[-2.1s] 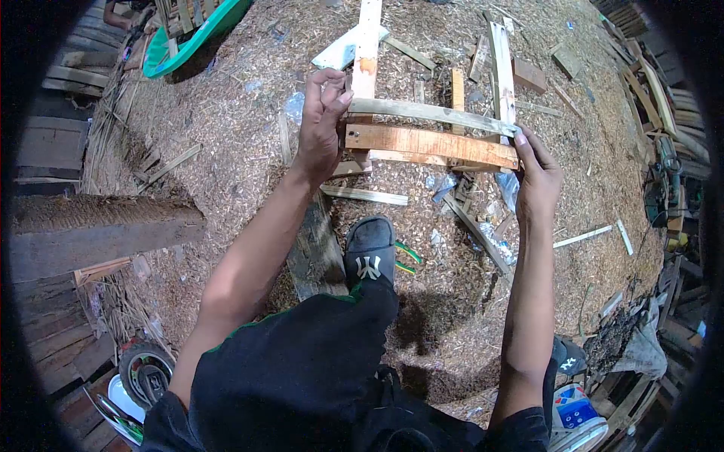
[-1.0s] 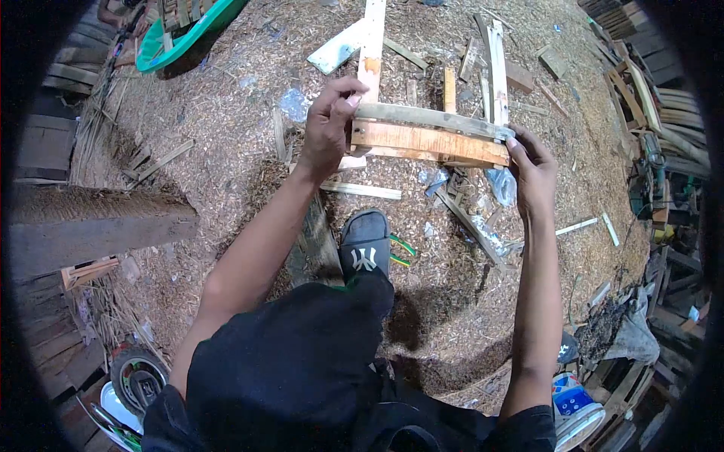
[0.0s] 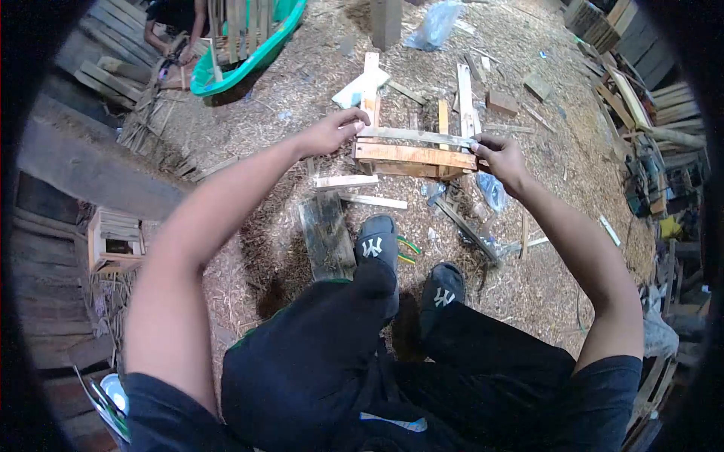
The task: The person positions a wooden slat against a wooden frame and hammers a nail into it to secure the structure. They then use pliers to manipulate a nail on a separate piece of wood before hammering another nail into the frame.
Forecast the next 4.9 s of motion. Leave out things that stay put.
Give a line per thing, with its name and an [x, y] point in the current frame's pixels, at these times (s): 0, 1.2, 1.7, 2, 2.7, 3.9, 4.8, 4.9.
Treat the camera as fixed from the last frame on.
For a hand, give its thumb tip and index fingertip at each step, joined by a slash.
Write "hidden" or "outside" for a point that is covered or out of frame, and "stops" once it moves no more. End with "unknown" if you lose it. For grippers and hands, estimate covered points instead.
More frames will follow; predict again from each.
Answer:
hammer with wooden handle: [464, 227] [464, 227] [464, 227] [464, 227] [464, 227] [460, 221] [417, 160] [407, 151]
right hand: [473, 144]/[470, 139] [471, 152]/[469, 147] [473, 148]/[471, 143] [473, 149]/[471, 143] [474, 138]/[472, 133] [463, 234]/[469, 218] [443, 192]/[430, 163] [435, 182]/[416, 151]

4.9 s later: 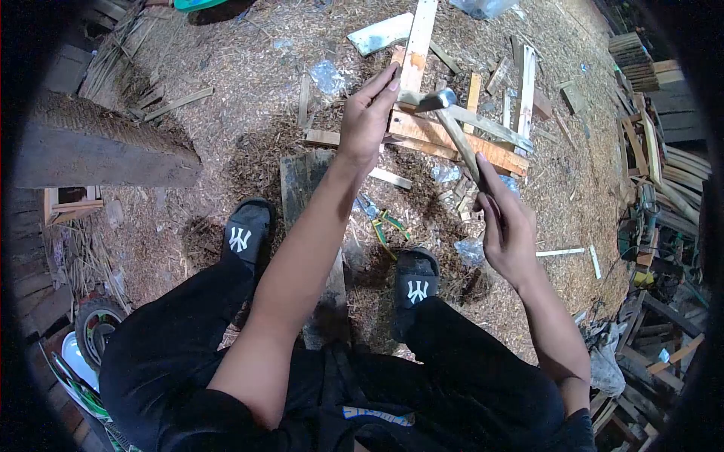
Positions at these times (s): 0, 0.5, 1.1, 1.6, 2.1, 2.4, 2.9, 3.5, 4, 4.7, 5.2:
thin curved wooden slat: [468, 118] [468, 117] [468, 121] [468, 120] [465, 115] [465, 115] [465, 115] [458, 113] [463, 120] [453, 124] [454, 105]
hammer with wooden handle: [466, 150] [462, 129] [451, 134] [467, 130] [452, 137] [456, 134] [452, 132] [475, 132] [454, 127] [488, 104] [490, 93]
left hand: [396, 82]/[397, 67] [396, 85]/[397, 69] [396, 84]/[396, 67] [396, 84]/[395, 68] [393, 80]/[393, 66] [394, 80]/[392, 67] [395, 81]/[392, 66] [367, 77]/[389, 68] [366, 77]/[389, 70] [396, 99]/[393, 73] [383, 95]/[389, 76]
right hand: [485, 200]/[480, 156] [485, 184]/[481, 141] [484, 193]/[474, 144] [485, 190]/[481, 145] [480, 192]/[472, 148] [483, 192]/[474, 144] [484, 187]/[473, 140] [487, 187]/[487, 142] [483, 184]/[472, 133] [493, 143]/[502, 126] [487, 131]/[496, 129]

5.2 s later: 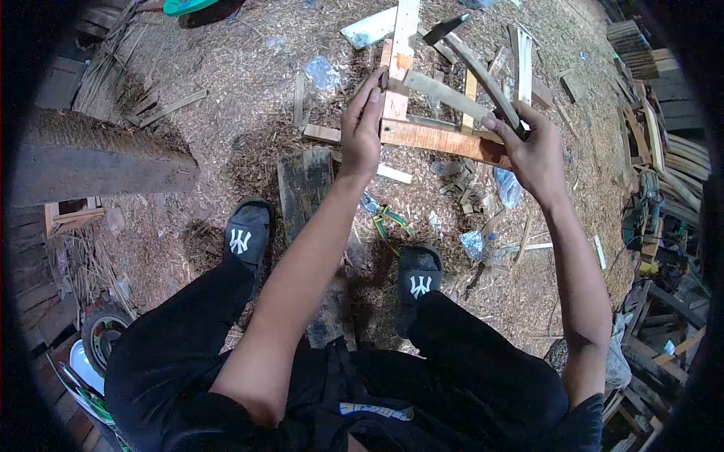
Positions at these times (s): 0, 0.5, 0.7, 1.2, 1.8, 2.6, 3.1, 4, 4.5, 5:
thin curved wooden slat: [451, 97] [447, 115] [447, 109] [460, 97] [446, 97] [298, 172] [306, 190] stops
hammer with wooden handle: [488, 84] [473, 92] [475, 93] [486, 85] [479, 92] [419, 186] [354, 201] [349, 204] [352, 212] [353, 197]
wooden chair frame: [450, 141] [449, 137] [448, 134] [446, 99] stops
left hand: [376, 90]/[382, 70] [383, 90]/[384, 67] [379, 90]/[383, 76] [407, 95]/[399, 74] [434, 94]/[414, 96] [301, 177]/[301, 175] [309, 206]/[308, 203] [310, 206]/[310, 199] stops
right hand: [486, 123]/[495, 121] [480, 131]/[496, 126] [481, 127]/[501, 123] [491, 120]/[507, 117] [481, 131]/[497, 138] [436, 224]/[435, 216] [381, 229]/[376, 202] [376, 237]/[369, 209] [377, 240]/[369, 213] [376, 231]/[371, 206]

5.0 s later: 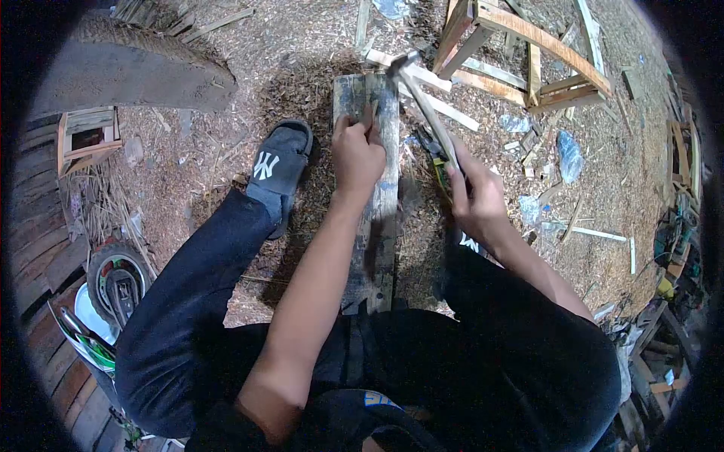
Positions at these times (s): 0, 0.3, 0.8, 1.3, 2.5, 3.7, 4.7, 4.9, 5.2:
thin curved wooden slat: [369, 118] [368, 115] [355, 120] [327, 126] [348, 101] [406, 85] [400, 75] [376, 69] [373, 73]
hammer with wooden handle: [434, 122] [432, 145] [439, 133] [449, 138] [488, 128] stops
yellow and green pliers: [438, 165] [438, 165] [438, 165] [438, 165] [450, 155] [461, 186] [465, 186] [469, 173] [471, 162]
left hand: [372, 130]/[370, 122] [367, 128]/[366, 125] [355, 117]/[361, 104] [352, 125]/[369, 115] [325, 84]/[322, 102] [386, 5]/[398, 14] [378, 14]/[396, 20] [340, 26]/[371, 33] [318, 42]/[358, 44]
right hand: [452, 168]/[449, 138] [452, 177]/[446, 148] [458, 163]/[452, 142] [464, 164]/[461, 149] [446, 167]/[455, 156] [471, 228]/[466, 214] [472, 231]/[465, 215] [474, 212]/[472, 188] [480, 200]/[485, 178]

